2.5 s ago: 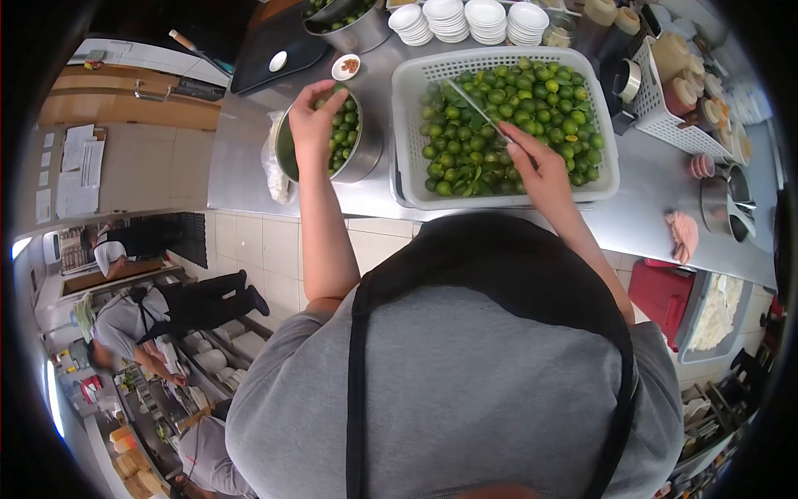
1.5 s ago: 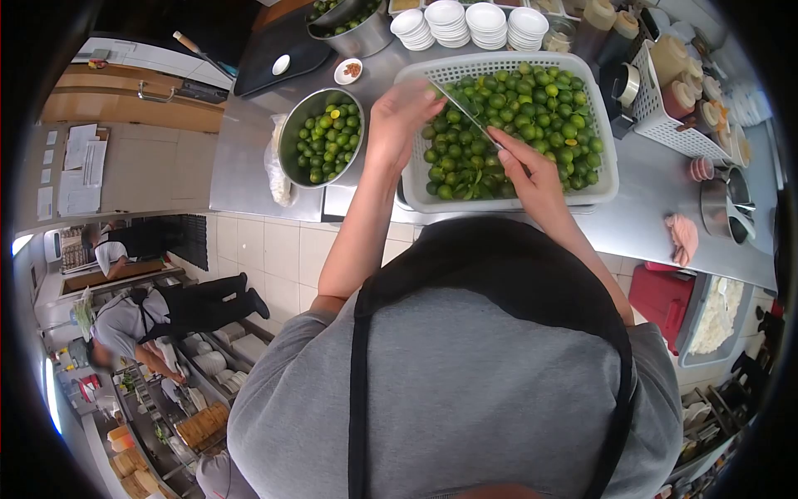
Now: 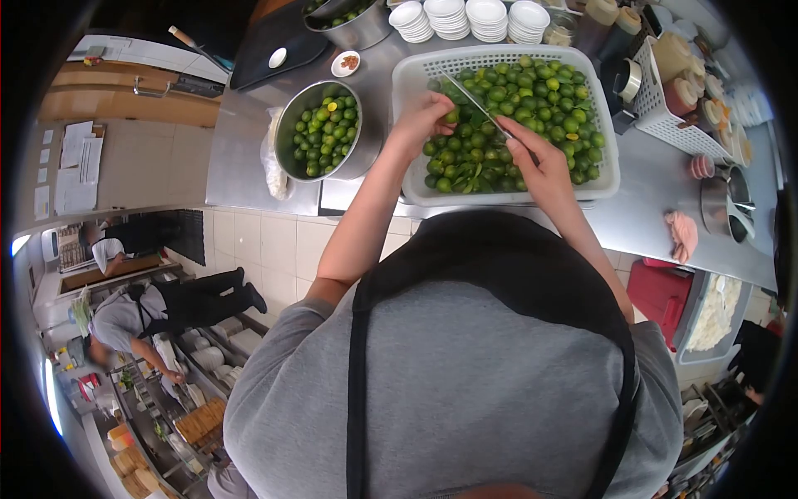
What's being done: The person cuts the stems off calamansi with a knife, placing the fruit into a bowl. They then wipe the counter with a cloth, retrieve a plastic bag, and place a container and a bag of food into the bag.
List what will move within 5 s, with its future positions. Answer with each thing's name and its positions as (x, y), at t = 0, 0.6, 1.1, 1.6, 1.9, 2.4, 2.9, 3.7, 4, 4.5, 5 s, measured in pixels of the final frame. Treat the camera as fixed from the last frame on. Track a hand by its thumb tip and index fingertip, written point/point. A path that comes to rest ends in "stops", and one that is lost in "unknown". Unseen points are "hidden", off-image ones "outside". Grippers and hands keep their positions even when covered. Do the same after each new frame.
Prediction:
green calamansi: hidden (449, 111) (430, 86) (445, 96) (439, 93) (445, 93) (441, 110) hidden hidden hidden hidden
green calamansi: hidden hidden hidden hidden hidden hidden hidden (456, 121) (429, 87) (431, 95) (428, 88)
left hand: (446, 99)/(452, 98) (446, 112)/(445, 102) (419, 82)/(426, 75) (446, 91)/(448, 86) (439, 88)/(437, 80) (445, 92)/(445, 84) (462, 107)/(463, 98) (459, 121)/(459, 108) (417, 86)/(421, 72) (429, 94)/(426, 83) (432, 90)/(424, 76)
right hand: (511, 140)/(504, 117) (511, 140)/(502, 120) (501, 143)/(493, 122) (504, 139)/(495, 115) (501, 141)/(494, 118) (505, 140)/(498, 120) (501, 136)/(494, 114) (517, 146)/(511, 125) (513, 145)/(506, 123) (502, 150)/(494, 127) (500, 151)/(492, 128)

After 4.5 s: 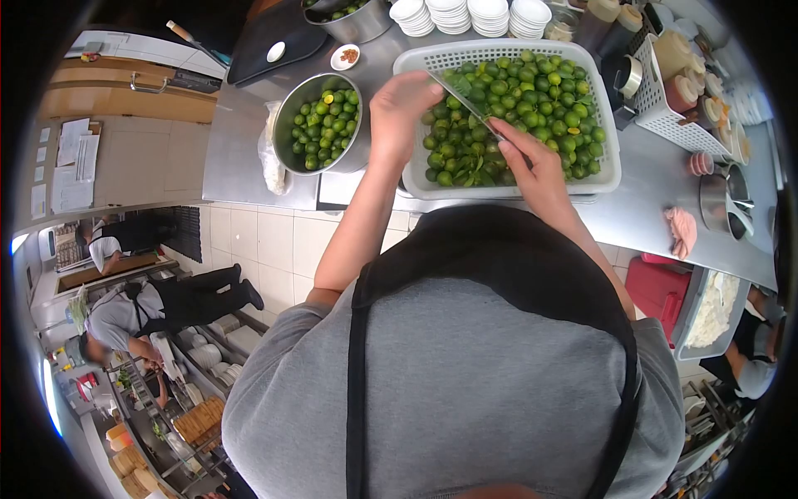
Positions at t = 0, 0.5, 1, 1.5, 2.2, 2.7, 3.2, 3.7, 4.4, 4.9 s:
kitchen knife: (479, 117) (478, 118) (479, 115) (479, 115) (480, 120) (485, 114) (476, 118) (473, 115) (492, 113) (499, 111)
green calamansi: hidden hidden hidden hidden hidden hidden hidden hidden (451, 110) (445, 90)
left hand: (432, 86)/(428, 75) (434, 81)/(426, 68) (424, 79)/(429, 74) (440, 126)/(438, 113) (436, 83)/(437, 70) (457, 95)/(455, 84) (435, 86)/(427, 71) (403, 83)/(410, 77) (457, 118)/(456, 109) (431, 87)/(438, 74)

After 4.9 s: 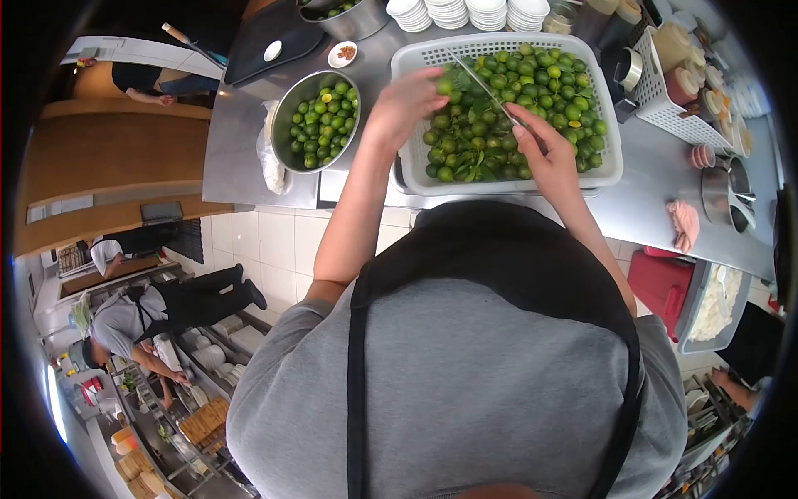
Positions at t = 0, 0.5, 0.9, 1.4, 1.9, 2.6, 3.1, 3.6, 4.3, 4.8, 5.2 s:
kitchen knife: (499, 105) (482, 109) (485, 109) (477, 111) (475, 110) (504, 105) (475, 110) (476, 104) (478, 102) (481, 104) (490, 101)
green calamansi: (444, 85) (442, 80) (449, 84) (431, 75) (422, 74) hidden hidden hidden hidden hidden hidden
green calamansi: hidden hidden hidden hidden hidden (450, 98) (433, 82) (449, 89) (455, 90) hidden hidden
left hand: (429, 82)/(436, 69) (440, 80)/(437, 70) (454, 86)/(449, 72) (432, 75)/(427, 62) (408, 72)/(408, 63) (446, 109)/(446, 99) (430, 81)/(431, 68) (451, 84)/(453, 76) (450, 88)/(451, 78) (380, 103)/(379, 89) (436, 121)/(435, 117)
right hand: (515, 128)/(511, 107) (504, 132)/(497, 111) (503, 131)/(496, 110) (502, 137)/(494, 116) (499, 129)/(492, 109) (516, 125)/(509, 104) (498, 134)/(490, 114) (497, 128)/(492, 107) (497, 124)/(492, 103) (500, 127)/(493, 109) (511, 127)/(504, 106)

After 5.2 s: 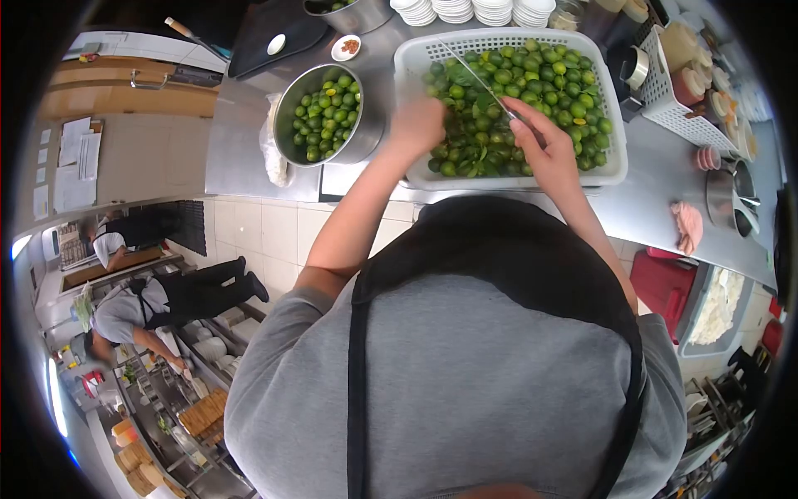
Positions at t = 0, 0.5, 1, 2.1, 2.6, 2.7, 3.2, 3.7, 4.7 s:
kitchen knife: (494, 96) (478, 108) (490, 89) (481, 101) (488, 102) (481, 100) (481, 98) (474, 105) (514, 101)
green calamansi: hidden (438, 78) (462, 84) hidden hidden hidden hidden hidden hidden
green calamansi: hidden hidden hidden hidden (442, 78) (442, 77) (444, 74) (421, 66) (318, 87)
left hand: (439, 116)/(438, 112) (431, 74)/(432, 61) (462, 92)/(461, 75) (406, 122)/(403, 107) (440, 84)/(441, 67) (439, 79)/(440, 61) (449, 81)/(440, 68) (424, 69)/(415, 54) (334, 82)/(320, 74)
right hand: (514, 123)/(508, 101) (499, 130)/(491, 111) (508, 113)/(503, 93) (502, 122)/(496, 105) (506, 122)/(499, 102) (504, 124)/(496, 104) (504, 122)/(498, 102) (501, 128)/(494, 108) (526, 119)/(520, 94)

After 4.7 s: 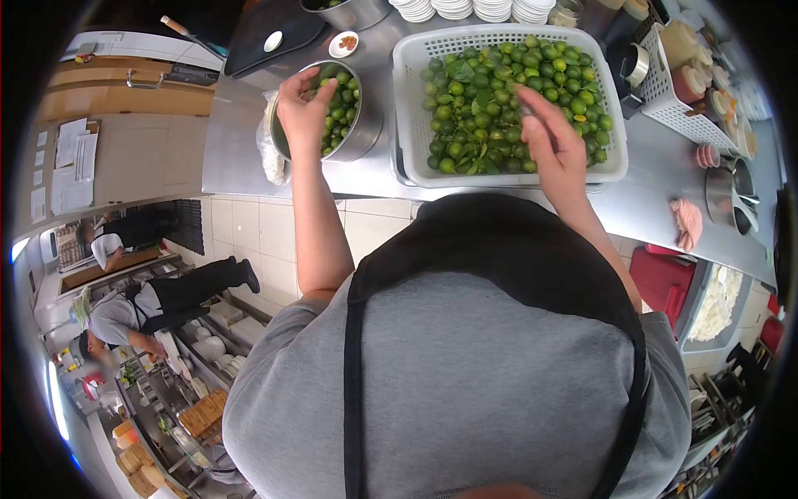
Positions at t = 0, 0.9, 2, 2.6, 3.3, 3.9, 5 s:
kitchen knife: (516, 97) (501, 92) (481, 102) (483, 98) (513, 85) (491, 92) (486, 85)
green calamansi: hidden (449, 79) (432, 61) (440, 67) hidden hidden hidden
green calamansi: hidden hidden hidden hidden (439, 53) (449, 66) (460, 69)
left hand: (332, 78)/(318, 70) (438, 82)/(447, 61) (436, 66)/(426, 50) (423, 57)/(431, 54) (441, 58)/(442, 45) (446, 67)/(447, 56) (462, 73)/(456, 61)
right hand: (528, 115)/(522, 90) (517, 116)/(509, 90) (506, 128)/(497, 106) (506, 119)/(496, 98) (526, 117)/(519, 97) (508, 115)/(497, 96) (507, 110)/(500, 86)

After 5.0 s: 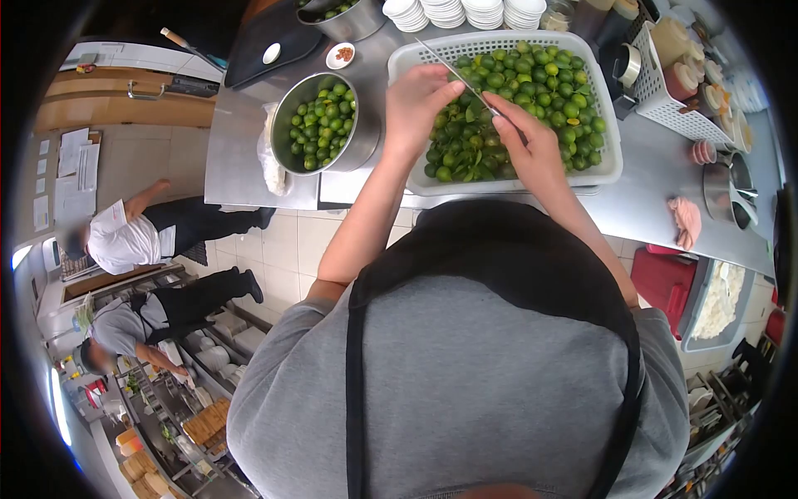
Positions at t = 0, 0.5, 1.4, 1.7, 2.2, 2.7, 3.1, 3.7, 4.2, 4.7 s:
kitchen knife: (476, 94) (491, 107) (488, 102) (503, 94) (477, 102) (471, 100) (487, 93) (462, 100) (494, 106) (494, 98)
green calamansi: (451, 79) (430, 75) hidden hidden hidden hidden hidden hidden hidden hidden
green calamansi: hidden hidden hidden (439, 91) (435, 75) (439, 76) (445, 83) (440, 87) hidden hidden
left hand: (454, 83)/(447, 71) (407, 72)/(415, 65) (436, 102)/(438, 87) (440, 98)/(443, 81) (426, 76)/(427, 62) (438, 78)/(434, 67) (449, 95)/(444, 78) (435, 84)/(432, 76) (419, 68)/(423, 64) (442, 89)/(438, 74)
right hand: (498, 117)/(490, 94) (512, 127)/(505, 106) (508, 124)/(502, 102) (518, 121)/(513, 101) (500, 127)/(492, 104) (496, 125)/(488, 101) (504, 117)/(498, 94) (486, 122)/(479, 100) (510, 125)/(504, 106) (511, 124)/(504, 103)

